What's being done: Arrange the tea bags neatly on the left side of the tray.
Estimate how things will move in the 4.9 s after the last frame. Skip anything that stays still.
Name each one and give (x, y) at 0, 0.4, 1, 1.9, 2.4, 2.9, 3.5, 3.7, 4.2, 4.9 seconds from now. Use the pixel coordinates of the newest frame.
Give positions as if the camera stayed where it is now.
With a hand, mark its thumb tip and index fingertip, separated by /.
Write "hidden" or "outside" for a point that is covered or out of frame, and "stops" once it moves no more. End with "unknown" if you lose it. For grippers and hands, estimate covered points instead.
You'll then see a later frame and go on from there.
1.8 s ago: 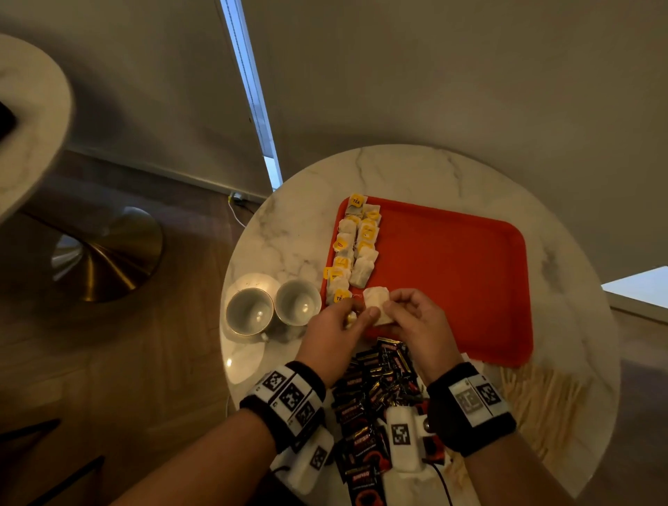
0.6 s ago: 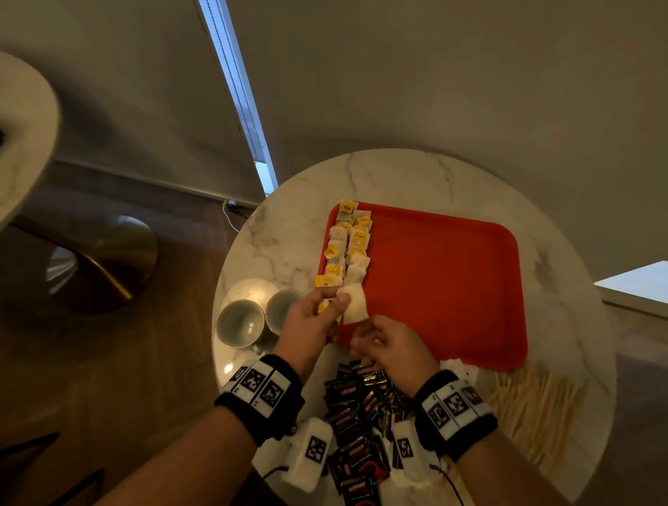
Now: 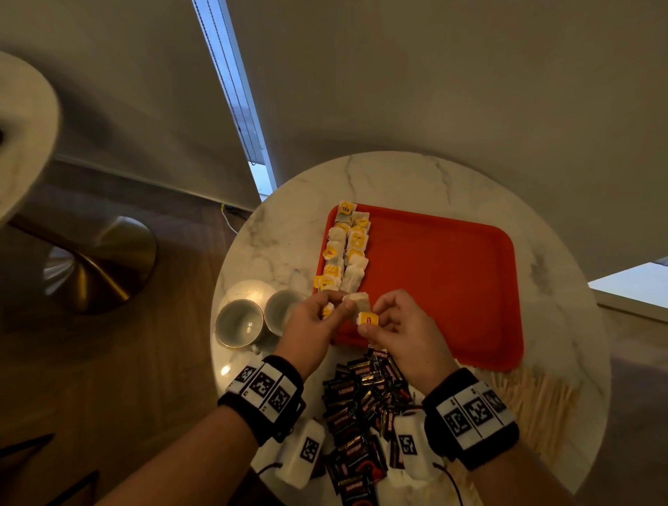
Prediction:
white tea bag with yellow tag: (360, 309) (361, 322) (354, 289) stops
white tea bag with yellow tag: (328, 311) (335, 323) (333, 306) (365, 313) (349, 307) hidden hidden hidden (350, 311) (350, 311)
left hand: (349, 302)/(352, 301) (358, 313)/(360, 322) (328, 283)/(333, 280) (361, 310)/(353, 295) (357, 324)/(349, 299) (353, 290)/(335, 271) (350, 281)/(338, 258) (353, 258)/(341, 239) (357, 238)/(352, 209) (341, 236)/(340, 222)
right hand: (360, 324)/(372, 311) (362, 322)/(375, 309) (360, 290)/(360, 289) (372, 312)/(369, 308) (348, 307)/(356, 307) (352, 274)/(355, 264) (358, 298)/(364, 284) (367, 272)/(377, 260) (369, 250)/(370, 229) (370, 251)/(368, 225)

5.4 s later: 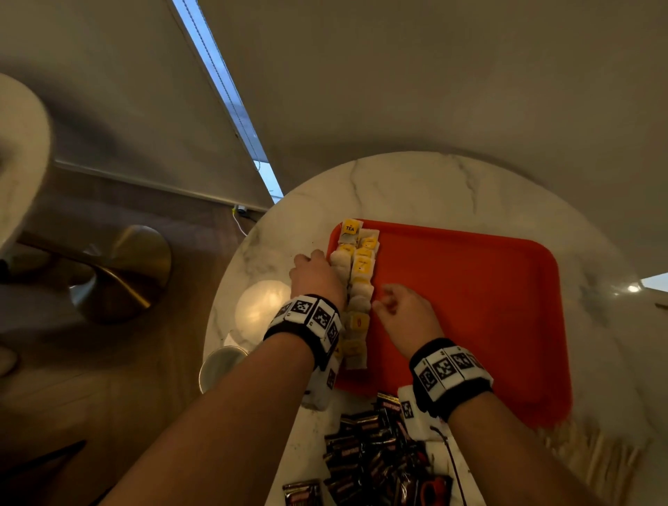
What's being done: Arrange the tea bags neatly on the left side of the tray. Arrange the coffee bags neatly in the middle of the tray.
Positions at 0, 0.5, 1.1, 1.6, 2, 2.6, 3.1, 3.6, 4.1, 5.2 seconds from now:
bunch of black coffee sachets: hidden hidden (399, 414) (382, 416) (395, 393) (381, 361) (374, 346) (373, 318) (375, 307) (374, 301)
black coffee sachet with red cup: hidden hidden hidden hidden hidden (466, 410) (426, 281) (391, 256) (391, 249) (387, 238)
left hand: (325, 276)/(320, 255) (326, 276)/(325, 267) (383, 396)/(379, 391) (377, 435)/(374, 401) (405, 397)/(392, 369) (373, 349)/(363, 330) (366, 329)/(356, 316) (366, 306)/(356, 290) (370, 295)/(359, 282) (372, 284)/(362, 278)
right hand: (374, 300)/(380, 286) (366, 317)/(361, 303) (391, 420)/(406, 387) (397, 426)/(395, 410) (424, 384)/(419, 371) (457, 341)/(449, 339) (433, 268)/(441, 260) (391, 286)/(386, 266) (412, 263)/(403, 259) (416, 277)/(414, 257)

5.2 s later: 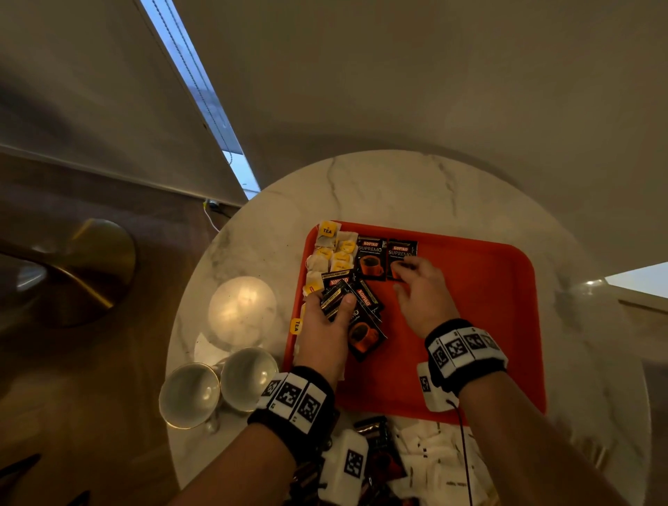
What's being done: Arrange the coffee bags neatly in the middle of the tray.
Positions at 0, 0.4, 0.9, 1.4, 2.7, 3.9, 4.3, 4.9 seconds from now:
bunch of black coffee sachets: (353, 311) (354, 301) (341, 297) (337, 301) (341, 292) (341, 300) (351, 296) (372, 278)
black coffee sachet with red cup: hidden hidden (394, 284) (367, 265) stops
black coffee sachet with red cup: hidden hidden hidden hidden (400, 270) (398, 249) stops
black coffee sachet with red cup: hidden hidden hidden hidden hidden (398, 277) (396, 279) (398, 261)
left hand: (351, 293)/(340, 286) (356, 285)/(343, 281) (342, 295)/(331, 282) (338, 298)/(325, 285) (338, 291)/(327, 279) (339, 301)/(332, 283) (354, 299)/(347, 288) (372, 279)/(366, 265)
right hand: (397, 283)/(394, 262) (359, 321)/(368, 290) (407, 280)/(406, 272) (388, 266)/(392, 258) (400, 274)/(412, 261) (407, 265)/(412, 246) (398, 261)/(408, 256) (405, 288)/(414, 276)

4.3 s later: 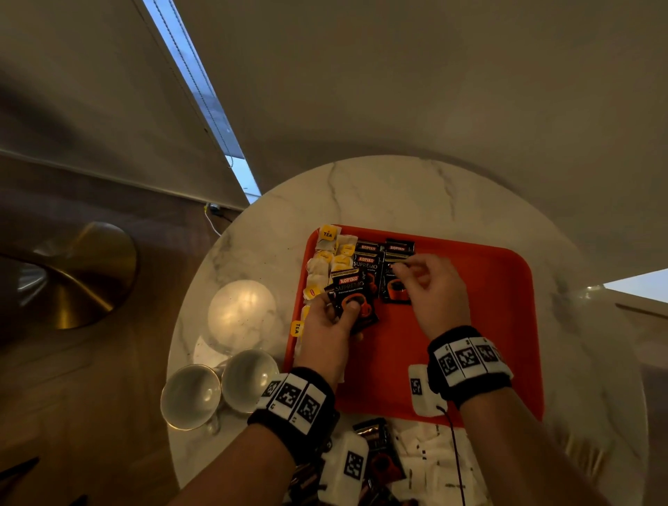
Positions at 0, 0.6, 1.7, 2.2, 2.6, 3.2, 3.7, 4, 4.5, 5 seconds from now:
bunch of black coffee sachets: (351, 298) (371, 281) hidden hidden hidden hidden hidden hidden hidden hidden
black coffee sachet with red cup: (396, 282) (397, 264) (397, 264) (397, 264) (397, 264) hidden hidden hidden hidden hidden
bunch of black coffee sachets: hidden hidden hidden (323, 473) (335, 455) (352, 408) (344, 368) (344, 362) (343, 341) (349, 344)
black coffee sachet with red cup: hidden hidden (381, 462) (382, 456) (379, 476) (389, 432) (384, 319) (366, 301) stops
left hand: (353, 302)/(347, 291) (371, 282)/(366, 268) (359, 437)/(357, 417) outside/(320, 445) (339, 467)/(343, 425) (367, 404)/(356, 376) (354, 354)/(337, 325) (353, 351)/(337, 322) (354, 326)/(338, 305) (353, 328)/(342, 310)
right hand: (397, 265)/(407, 259) (404, 291)/(413, 279) (376, 411)/(381, 402) (384, 439)/(385, 416) (381, 439)/(375, 441) (401, 392)/(391, 391) (401, 301)/(399, 298) (386, 288)/(384, 286) (357, 330)/(364, 312) (424, 315)/(416, 317)

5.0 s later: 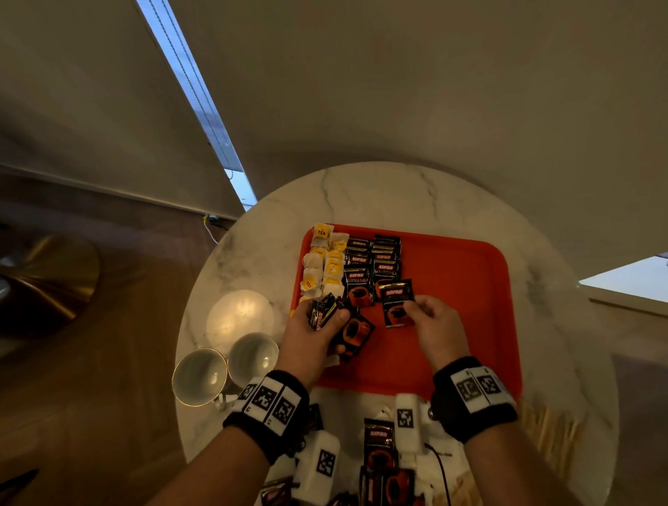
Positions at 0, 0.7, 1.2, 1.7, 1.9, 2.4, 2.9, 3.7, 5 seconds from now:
bunch of black coffee sachets: (342, 323) (337, 320) (333, 315) (333, 318) (339, 318) (364, 319) (357, 313) (365, 320) (364, 308)
black coffee sachet with red cup: (397, 304) (383, 287) (385, 277) (385, 277) (385, 277) (385, 277) hidden hidden hidden
black coffee sachet with red cup: hidden hidden (366, 309) (360, 294) (358, 282) (358, 282) (358, 282) (358, 282) hidden
left hand: (345, 308)/(335, 295) (343, 306)/(331, 294) (342, 301)/(332, 288) (340, 303)/(328, 291) (347, 300)/(337, 289) (378, 320)/(364, 301) (369, 312)/(357, 290) (377, 307)/(367, 296) (361, 316)/(359, 282)
right hand: (409, 299)/(402, 301) (390, 288)/(404, 282) (380, 301)/(379, 296) (377, 287)/(380, 286) (354, 303)/(362, 297) (384, 317)/(383, 300) (397, 306)/(403, 304) (380, 307)/(378, 302) (392, 308)/(400, 300)

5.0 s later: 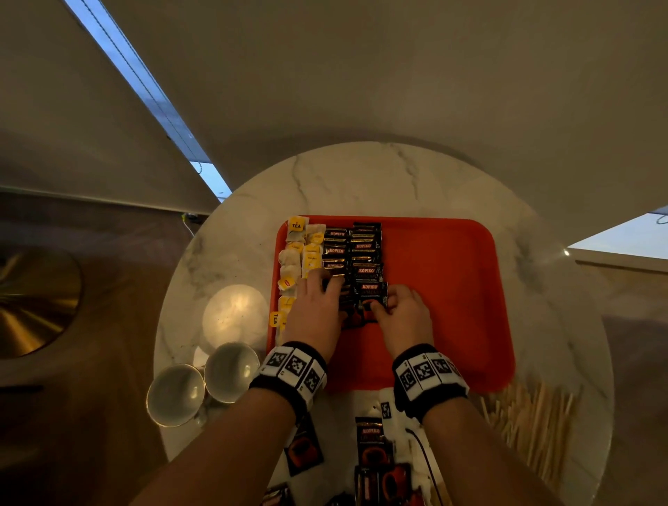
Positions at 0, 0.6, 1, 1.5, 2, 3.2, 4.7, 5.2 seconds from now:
bunch of black coffee sachets: hidden (373, 453) (371, 475) (350, 456) (334, 480) outside (321, 446) (300, 432)
left hand: (344, 311)/(339, 275) (329, 410)/(333, 391) (298, 451)/(299, 398) (319, 426)/(329, 411) (337, 452)/(335, 442) (291, 503)/(290, 473) (318, 416)/(313, 395) (293, 397)/(285, 378)
right hand: (376, 299)/(384, 290) (363, 422)/(365, 396) (377, 480)/(369, 424) (374, 445)/(360, 419) (353, 476)/(363, 438) outside/(315, 488) (316, 454)/(331, 398) outside/(332, 495)

